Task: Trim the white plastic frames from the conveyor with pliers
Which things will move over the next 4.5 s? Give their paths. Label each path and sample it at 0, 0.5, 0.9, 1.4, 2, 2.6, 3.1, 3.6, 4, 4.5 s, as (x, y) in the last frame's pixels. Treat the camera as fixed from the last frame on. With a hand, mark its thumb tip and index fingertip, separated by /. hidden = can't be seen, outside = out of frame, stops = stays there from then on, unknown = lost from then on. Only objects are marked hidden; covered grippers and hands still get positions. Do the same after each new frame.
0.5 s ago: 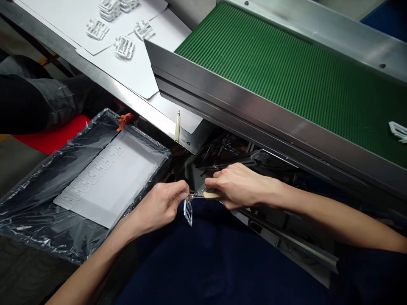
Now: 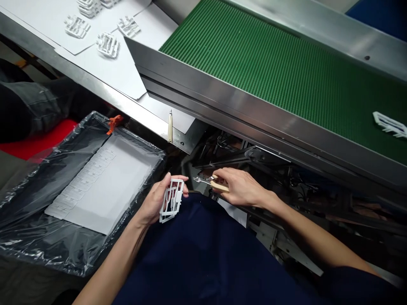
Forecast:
pliers with cream handles: (212, 182) (205, 186) (207, 186) (239, 161) (231, 166) (219, 169) (211, 173) stops
white plastic frame: (173, 198) (175, 203) (175, 204) (178, 189) (177, 182) (176, 181) (174, 182) stops
white plastic frame: (168, 208) (168, 212) (168, 214) (175, 200) (173, 192) stops
left hand: (173, 176)/(187, 180) (177, 177)/(192, 182) (177, 177)/(193, 183) (175, 168)/(189, 169) (174, 162)/(187, 161) (170, 161)/(184, 159) (157, 162)/(173, 156) (152, 165)/(168, 157) stops
right hand: (218, 189)/(216, 182) (213, 191)/(208, 183) (214, 190)/(211, 189) (237, 171)/(238, 164) (230, 173)/(230, 169) (218, 178)/(218, 174) (199, 195)/(204, 184) (196, 196)/(200, 185) (197, 196)/(202, 184) (198, 191)/(201, 182)

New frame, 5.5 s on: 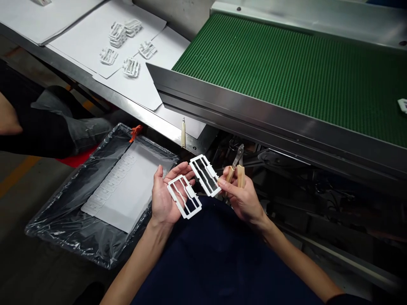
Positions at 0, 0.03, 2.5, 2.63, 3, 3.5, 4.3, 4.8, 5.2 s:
pliers with cream handles: (238, 169) (238, 169) (381, 82) outside (372, 110) (256, 149) (239, 153) (228, 165) (216, 182)
white plastic frame: (205, 175) (206, 176) hidden hidden (234, 174) (189, 192) (191, 193) (177, 169) (195, 187)
white plastic frame: (184, 197) (185, 197) hidden hidden (232, 179) (189, 196) (192, 198) (175, 171) (194, 189)
white plastic frame: (403, 106) (403, 106) outside outside (344, 116) (208, 156) (197, 156) (206, 187) (213, 210)
right hand: (220, 180)/(226, 174) (220, 180)/(225, 174) (382, 99)/(405, 82) (382, 100)/outside (332, 144)/(358, 110) (235, 168)/(240, 159) (217, 166)/(224, 159) (219, 179)/(220, 170) (218, 197)/(214, 188)

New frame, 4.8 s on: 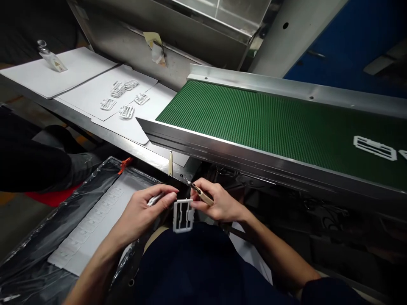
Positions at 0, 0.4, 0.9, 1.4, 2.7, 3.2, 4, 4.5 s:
pliers with cream handles: (200, 192) (193, 209) (189, 211) (203, 218) (218, 204) (210, 205) (209, 212) (209, 210)
white plastic frame: (155, 200) (173, 216) (162, 226) (170, 218) (178, 222) (173, 230) (176, 234) (176, 233)
white plastic frame: (153, 202) (172, 218) (162, 227) (170, 220) (178, 224) (171, 232) (174, 237) (175, 235)
white plastic frame: (183, 215) (191, 238) (184, 240) (187, 237) (187, 234) (183, 222) (185, 229) (186, 228)
left hand: (176, 196)/(177, 194) (187, 219)/(185, 228) (179, 222)/(178, 229) (186, 216)/(184, 225) (194, 223)/(191, 217) (181, 207)/(191, 206) (183, 201)/(197, 214) (186, 201)/(200, 216)
right hand: (193, 206)/(193, 197) (194, 224)/(191, 215) (183, 229)/(185, 219) (215, 218)/(210, 214) (224, 212)/(225, 211) (220, 211)/(214, 204) (222, 213)/(214, 206) (224, 211)/(217, 207)

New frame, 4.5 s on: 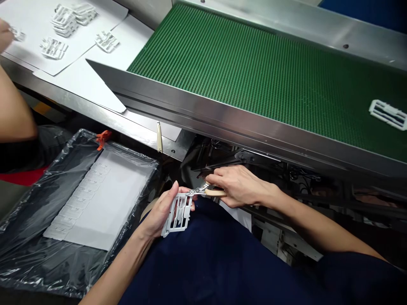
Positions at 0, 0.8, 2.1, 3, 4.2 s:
pliers with cream handles: (206, 191) (200, 167) (168, 132) (144, 128) hidden
white plastic frame: (170, 218) (161, 221) (107, 237) (94, 188) hidden
white plastic frame: (168, 220) (159, 224) (105, 240) (95, 189) hidden
white plastic frame: (181, 212) (170, 214) (109, 231) (95, 186) hidden
left hand: (179, 183)/(196, 198) (168, 189)/(184, 187) (102, 204)/(116, 203) (101, 179)/(97, 179) unknown
right hand: (223, 192)/(214, 187) (198, 174)/(202, 173) (159, 132)/(169, 135) (99, 173)/(103, 172) unknown

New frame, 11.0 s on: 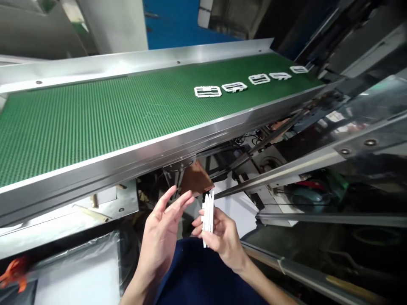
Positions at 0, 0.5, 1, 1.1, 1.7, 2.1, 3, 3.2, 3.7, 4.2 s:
stack of white plastic frames: (208, 218) (187, 197) (170, 207) (169, 208) (142, 227) (125, 233) (138, 243) stops
left hand: (177, 202)/(175, 186) (159, 212)/(147, 196) (147, 219)/(135, 206) (144, 223)/(137, 208) (120, 252)/(131, 233) (109, 259)/(119, 242) (117, 272)/(109, 256) (118, 277)/(110, 262) (123, 271)/(116, 259) (125, 270)/(124, 253)
right hand: (200, 235)/(200, 217) (176, 217)/(177, 193) (158, 232)/(159, 204) (158, 233)/(157, 207) (130, 258)/(132, 232) (112, 265)/(117, 237) (128, 280)/(127, 248) (131, 282)/(127, 254) (130, 287)/(126, 252) (130, 283)/(125, 253)

